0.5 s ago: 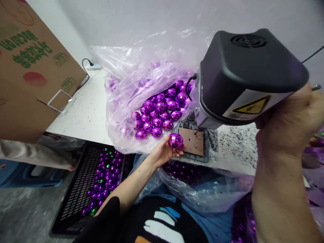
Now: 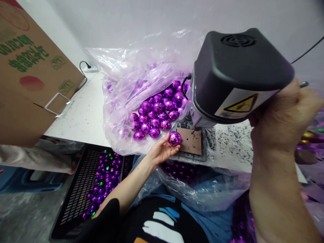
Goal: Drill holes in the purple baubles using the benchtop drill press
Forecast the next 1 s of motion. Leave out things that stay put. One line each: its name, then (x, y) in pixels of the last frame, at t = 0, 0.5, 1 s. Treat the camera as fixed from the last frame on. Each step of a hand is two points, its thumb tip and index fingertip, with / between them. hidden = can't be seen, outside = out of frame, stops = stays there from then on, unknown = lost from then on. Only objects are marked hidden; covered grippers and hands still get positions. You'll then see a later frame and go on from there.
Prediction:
purple faceted bauble: (175, 138) (184, 137) (188, 137)
left hand: (171, 134)/(177, 136) (188, 141)/(183, 130) (192, 143)/(189, 130)
right hand: (290, 70)/(261, 102) (286, 69)/(252, 93) (289, 70)/(257, 99)

